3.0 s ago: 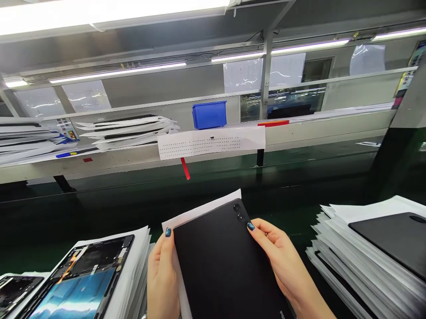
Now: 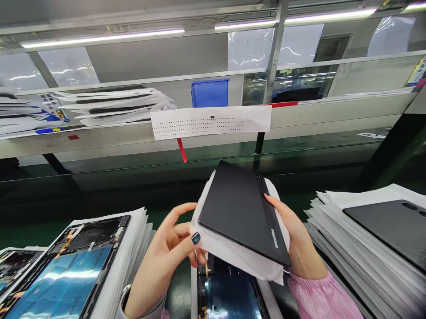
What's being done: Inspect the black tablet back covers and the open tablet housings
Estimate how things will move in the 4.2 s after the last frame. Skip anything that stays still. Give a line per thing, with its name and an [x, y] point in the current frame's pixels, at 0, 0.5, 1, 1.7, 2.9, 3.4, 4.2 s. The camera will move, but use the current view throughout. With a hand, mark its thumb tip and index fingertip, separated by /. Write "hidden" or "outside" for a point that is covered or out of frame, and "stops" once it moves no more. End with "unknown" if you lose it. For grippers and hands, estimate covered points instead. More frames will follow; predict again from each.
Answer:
black tablet back cover: [241, 213] [233, 209] [226, 213] [214, 209] [223, 236] [220, 231] [224, 236]
white protective sheet: [233, 254] [225, 247] [217, 252] [200, 236] [197, 247] [197, 221] [218, 216]
left hand: [198, 227]/[196, 207] [176, 209]/[181, 207] unknown
right hand: [260, 196]/[253, 197] [253, 197]/[248, 197] [245, 200]/[239, 199] [234, 204]/[232, 202] [229, 214]/[227, 215] [232, 214]/[224, 215] [243, 217]/[233, 215]

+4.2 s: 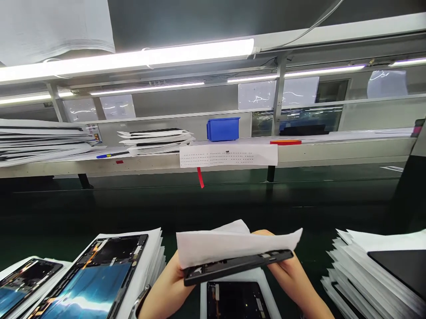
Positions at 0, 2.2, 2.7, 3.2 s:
black tablet back cover: [238, 265] [230, 285] [231, 283] [226, 286]
white protective sheet: [233, 243] [244, 245] [243, 247] [249, 243]
right hand: [257, 248]/[246, 244] [285, 291]/[301, 295] [289, 303]/[308, 311] [286, 272]/[293, 275]

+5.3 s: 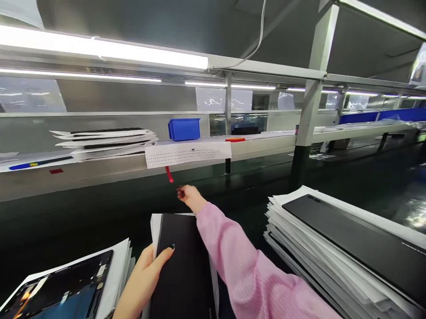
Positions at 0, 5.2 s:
black tablet back cover: [183, 266] [259, 205]
white protective sheet: [155, 235] [317, 197]
right hand: [180, 177]/[179, 178] [343, 247]/[320, 199]

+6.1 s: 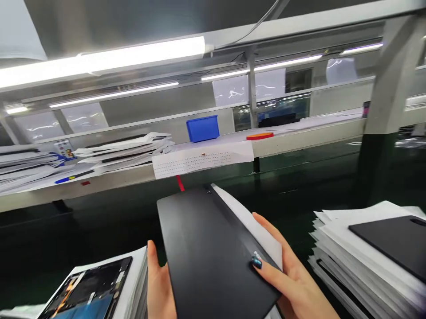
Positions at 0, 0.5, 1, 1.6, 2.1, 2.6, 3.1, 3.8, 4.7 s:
black tablet back cover: [213, 257] [189, 267] [193, 270] [200, 254] [201, 260] [205, 256] [213, 267] [215, 277] [221, 258]
white protective sheet: [250, 226] [228, 234] [216, 224] outside outside [217, 315] [193, 290] [199, 279] [187, 274]
right hand: [256, 250]/[253, 219] [235, 250]/[228, 236] [225, 259]/[218, 268] [223, 254]/[220, 253] [232, 239]/[241, 256] [231, 230]/[224, 240] [221, 254]/[214, 245] [218, 255]/[215, 254] [237, 239]/[239, 240]

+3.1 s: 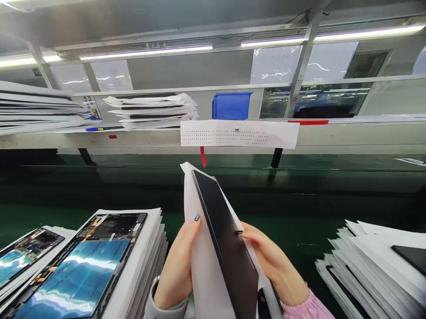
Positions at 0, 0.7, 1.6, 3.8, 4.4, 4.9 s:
black tablet back cover: [228, 244] [229, 252] [238, 238] [224, 262] [206, 230] [232, 208]
white protective sheet: [205, 257] [212, 250] [202, 242] [236, 214] [183, 248] [204, 240]
left hand: [199, 215]/[207, 208] [225, 238]/[229, 219] [232, 244]/[234, 251] [208, 237]/[200, 224] [182, 213]/[187, 208] [181, 212]/[186, 205]
right hand: [236, 233]/[229, 224] [231, 234]/[228, 232] [254, 225]/[256, 226] [268, 236]/[264, 240] [254, 223]/[244, 223] [264, 219]/[260, 207]

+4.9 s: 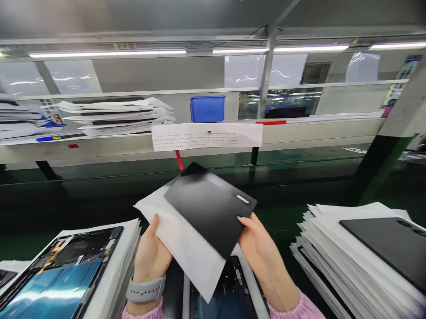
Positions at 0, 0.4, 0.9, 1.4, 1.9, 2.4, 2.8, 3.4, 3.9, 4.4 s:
black tablet back cover: [210, 207] [191, 220] [182, 232] [185, 237] [193, 242] [195, 247] [209, 255] [231, 260] [236, 255] [239, 258]
white protective sheet: [186, 244] [194, 258] [161, 290] [154, 289] [145, 258] [143, 278] [155, 285] [174, 260] [177, 256] [179, 252]
left hand: [160, 219]/[167, 211] [166, 212]/[181, 204] [159, 228]/[165, 221] [160, 228]/[162, 226] [159, 232]/[155, 231] [156, 230]/[154, 230] [171, 228]/[172, 233] [190, 265]/[199, 233] [195, 255]/[200, 219] [185, 261]/[195, 222]
right hand: [237, 214]/[235, 203] [221, 239]/[196, 237] [223, 269]/[212, 266] [211, 292]/[209, 282] [223, 230]/[221, 239] [227, 234]/[223, 204] [227, 228]/[221, 227] [246, 231]/[243, 221] [253, 240]/[250, 226] [256, 232]/[252, 223]

